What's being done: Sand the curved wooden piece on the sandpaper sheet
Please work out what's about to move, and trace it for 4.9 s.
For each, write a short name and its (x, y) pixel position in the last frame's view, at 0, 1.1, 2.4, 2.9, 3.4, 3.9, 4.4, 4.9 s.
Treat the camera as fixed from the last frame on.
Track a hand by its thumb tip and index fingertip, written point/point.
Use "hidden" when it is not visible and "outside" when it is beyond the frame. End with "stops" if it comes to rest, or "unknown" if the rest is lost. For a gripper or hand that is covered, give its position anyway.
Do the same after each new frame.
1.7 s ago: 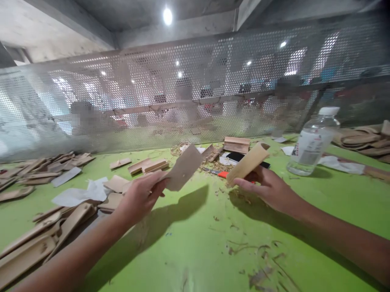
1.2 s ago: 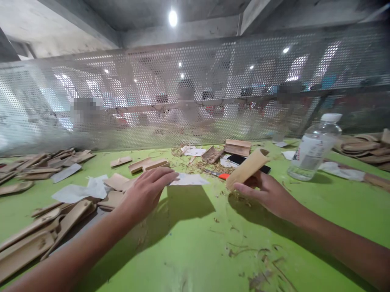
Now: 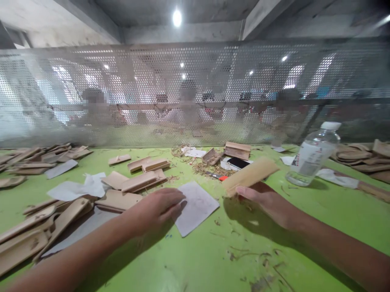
curved wooden piece: hidden (201, 186) (199, 209) (199, 214) (198, 233) (205, 202) (205, 231) (205, 204)
gray sandpaper sheet: (193, 208) (187, 216) stops
left hand: (183, 205)/(189, 203) (182, 198)/(169, 213) (185, 222)/(191, 200) (191, 237)/(193, 207) (186, 241)/(191, 202) (188, 241)/(188, 199) (188, 238)/(186, 200) (189, 237)/(186, 198)

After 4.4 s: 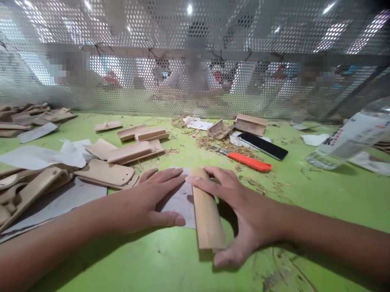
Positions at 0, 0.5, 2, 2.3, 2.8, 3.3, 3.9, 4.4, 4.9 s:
curved wooden piece: (208, 213) (209, 182) (201, 223) (199, 223) (205, 183) (201, 207) (207, 165) (204, 218) (208, 176)
right hand: (215, 253)/(190, 172) (207, 225)/(194, 163) (212, 257)/(186, 175) (207, 252)/(186, 173) (206, 233)/(192, 164) (205, 240)/(190, 165) (202, 215)/(195, 155) (217, 249)/(185, 171) (207, 227)/(193, 161)

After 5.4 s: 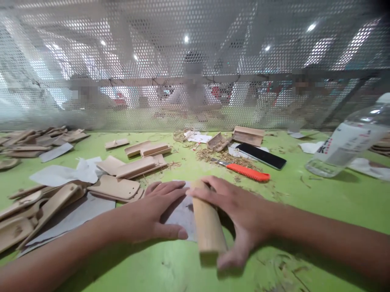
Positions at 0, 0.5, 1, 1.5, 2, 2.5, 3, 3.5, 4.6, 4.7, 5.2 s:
curved wooden piece: (208, 221) (207, 210) (208, 201) (209, 185) (204, 203) (203, 205) (205, 210) (207, 232) (194, 197) (191, 199) (202, 195)
right hand: (217, 259)/(190, 186) (213, 250)/(191, 182) (213, 254)/(192, 183) (207, 210)/(201, 162) (215, 232)/(196, 180) (206, 245)/(190, 190) (201, 250)/(191, 199) (199, 264)/(191, 215) (179, 235)/(182, 177) (180, 236)/(182, 180) (195, 245)/(191, 191)

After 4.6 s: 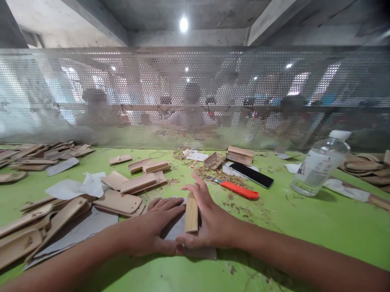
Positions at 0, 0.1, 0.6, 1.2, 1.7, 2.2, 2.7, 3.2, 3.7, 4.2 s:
curved wooden piece: (192, 214) (190, 216) (199, 212) (204, 221) (205, 227) (204, 222) (204, 230) (205, 230) (202, 220) (205, 243)
right hand: (178, 250)/(182, 195) (179, 252)/(182, 197) (193, 262)/(190, 208) (200, 270)/(195, 212) (201, 266)/(195, 211) (201, 268)/(195, 213) outside/(188, 202) (215, 272)/(192, 202) (203, 262)/(189, 212) (208, 272)/(188, 227)

